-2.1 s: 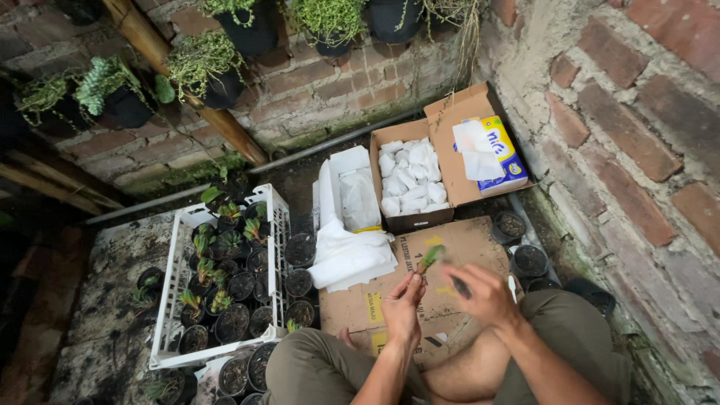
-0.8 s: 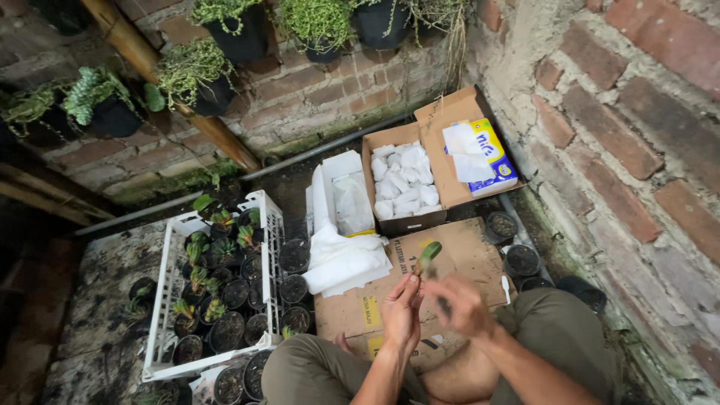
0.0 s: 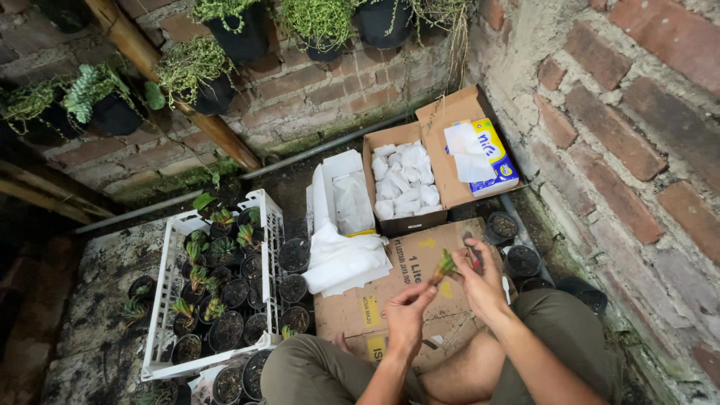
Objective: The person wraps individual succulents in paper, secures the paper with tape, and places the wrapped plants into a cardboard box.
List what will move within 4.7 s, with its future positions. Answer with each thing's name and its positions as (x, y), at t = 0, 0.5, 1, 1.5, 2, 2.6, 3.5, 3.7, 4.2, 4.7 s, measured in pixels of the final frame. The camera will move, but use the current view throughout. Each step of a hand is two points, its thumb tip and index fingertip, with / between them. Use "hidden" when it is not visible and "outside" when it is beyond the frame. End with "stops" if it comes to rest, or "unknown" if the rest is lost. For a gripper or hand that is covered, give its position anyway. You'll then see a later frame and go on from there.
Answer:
green succulent cutting: (443, 267) (431, 254) (426, 255) (410, 255) (426, 270) (435, 281) (472, 253) stops
red-tipped paintbrush: (472, 253) (486, 236) (457, 263) (479, 246) (504, 240) stops
stack of white tissue sheets: (345, 262) (345, 262) (345, 262) (345, 262) (345, 262) (345, 262) (345, 262) (345, 262) (349, 253) (364, 257)
left hand: (437, 290)/(433, 283) (422, 284)/(418, 277) (420, 280)/(416, 273) (405, 278)/(399, 271) (426, 291)/(421, 284) (446, 300)/(445, 292) (334, 257)/(333, 254) (328, 251)/(329, 248) (341, 235)/(345, 238) (390, 273)/(366, 230)
right hand: (457, 257)/(464, 243) (475, 246)/(479, 237) (457, 264)/(448, 265) (480, 268)/(466, 254) (541, 266)/(500, 238) (429, 281)/(431, 280) (407, 266)/(409, 262) (399, 269)/(399, 266) (381, 250)/(375, 253) (382, 247)/(384, 258)

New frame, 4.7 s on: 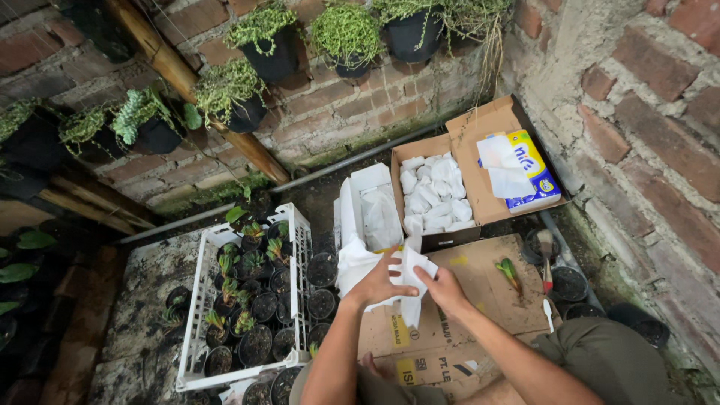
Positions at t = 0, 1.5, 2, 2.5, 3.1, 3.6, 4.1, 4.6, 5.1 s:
stack of white tissue sheets: (394, 276) (407, 293) (352, 286) (355, 282) (345, 277) (359, 286) stops
single white tissue sheet: hidden hidden hidden (380, 274) (420, 271) (452, 318) (469, 311) (482, 316) (484, 318)
left hand: (422, 295)/(396, 248) (385, 274)/(384, 268) (360, 268)/(357, 260) (347, 261)/(340, 254) (400, 273)/(379, 243) (425, 306)/(424, 290) (456, 320)/(456, 286) (460, 335)/(451, 296) (450, 320)/(448, 287)
right hand: (413, 267)/(415, 278) (427, 260)/(423, 268) (367, 280)/(362, 244) (386, 256)/(384, 253) (450, 270)/(450, 261) (479, 279)/(475, 275) (474, 303)/(470, 298) (483, 291)/(484, 291) (492, 293)/(492, 291)

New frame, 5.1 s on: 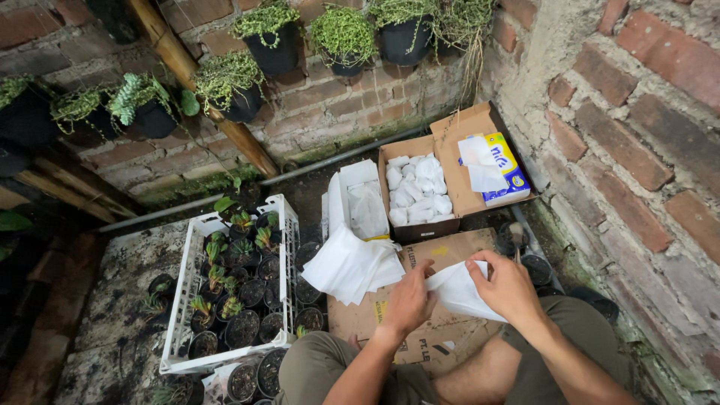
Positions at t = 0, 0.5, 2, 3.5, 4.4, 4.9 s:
green succulent cutting: hidden hidden (480, 255) (434, 311) hidden hidden
single white tissue sheet: (462, 290) (445, 299) (436, 286) (432, 275) (429, 278) (426, 278)
left hand: (432, 293)/(431, 264) (418, 290)/(417, 264) (408, 342)/(410, 330) (425, 320)/(424, 312) (428, 320)/(424, 301) (422, 309)/(422, 289)
right hand: (470, 264)/(470, 264) (459, 257)/(457, 254) (485, 264)/(487, 255) (443, 324)/(437, 304) (444, 310)/(439, 301) (437, 297)/(436, 295)

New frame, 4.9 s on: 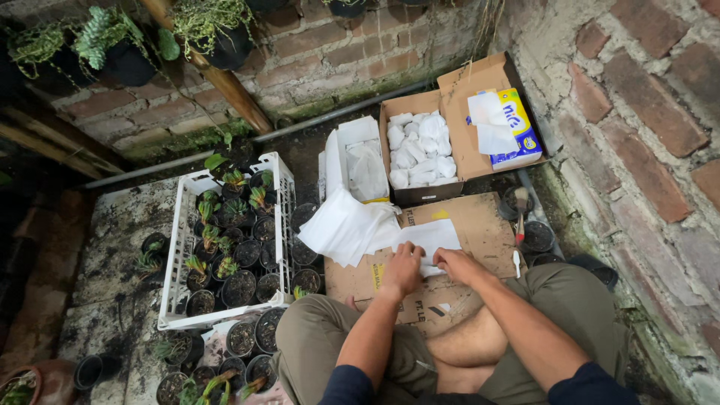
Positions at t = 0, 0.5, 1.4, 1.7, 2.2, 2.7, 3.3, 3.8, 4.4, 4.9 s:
single white tissue sheet: (428, 244) (428, 243) (431, 250) (428, 251) (431, 264) (432, 263) (421, 240) (439, 286) (442, 262) (436, 259)
left hand: (422, 275)/(422, 255) (427, 278)/(424, 266) (430, 278)/(426, 262) (427, 273)/(425, 261) (426, 271)/(423, 262) (425, 271)/(423, 262) (433, 239)/(428, 245) (445, 264)/(444, 273) (442, 247)/(429, 222) (436, 243)/(431, 227)
right hand: (438, 264)/(437, 262) (438, 262)/(439, 262) (441, 275)/(439, 265) (436, 277)/(434, 263) (434, 278)/(433, 261) (437, 279)/(433, 257) (429, 259)/(433, 246) (454, 253)/(422, 244) (441, 241)/(432, 231) (455, 239)/(448, 212)

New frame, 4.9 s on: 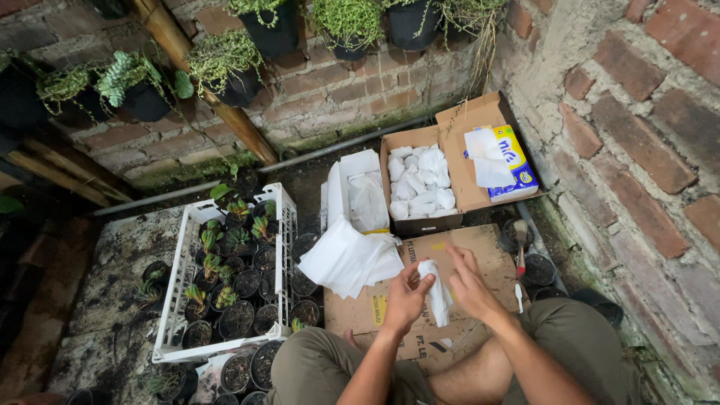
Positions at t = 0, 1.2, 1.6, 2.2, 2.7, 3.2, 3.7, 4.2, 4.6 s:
single white tissue sheet: (434, 291) (416, 262) (433, 282) (443, 300) (419, 270) (415, 220) (412, 202) (421, 202) hidden
left hand: (434, 276)/(429, 259) (402, 257)/(403, 248) (434, 275)/(433, 266) (451, 292)/(450, 283) (425, 268)/(412, 262) (398, 243)/(392, 243) (443, 268)/(449, 267) (336, 262)/(349, 261) (227, 311)/(224, 299)
right hand: (453, 271)/(446, 244) (441, 274)/(431, 269) (441, 285)/(438, 273) (465, 273)/(455, 268) (424, 280)/(429, 262) (433, 234)/(426, 219) (432, 210)/(419, 208) (536, 200)/(528, 202) (513, 238)/(534, 229)

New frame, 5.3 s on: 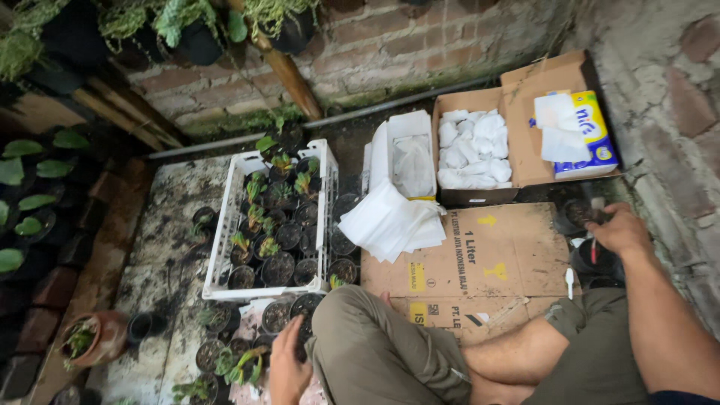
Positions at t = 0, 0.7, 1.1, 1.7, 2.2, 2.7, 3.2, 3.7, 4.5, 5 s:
red-tipped paintbrush: (595, 226) (604, 228) (603, 226) (616, 211) (562, 260) (533, 264) (558, 252) (565, 247) (544, 263) (539, 267)
brown-stemmed succulent cutting: hidden hidden hidden (261, 341) (465, 252) (469, 274) (469, 272) (477, 275) (492, 277) (477, 273)
left hand: (317, 348)/(302, 315) (311, 335)/(287, 318) (297, 340)/(263, 339) (280, 315)/(260, 317) (466, 261)/(460, 253) (474, 271)/(481, 267) (473, 267)/(475, 264) (486, 276)/(485, 265) (499, 287)/(481, 254) (482, 281)/(465, 259)
right hand: (588, 225)/(608, 214) (597, 224)/(615, 213) (595, 224)/(611, 213) (609, 214)/(620, 206) (555, 269)/(543, 243) (515, 272)/(511, 268) (542, 255)/(536, 259) (546, 242)/(534, 238) (510, 275)/(514, 261) (513, 272)/(509, 254)

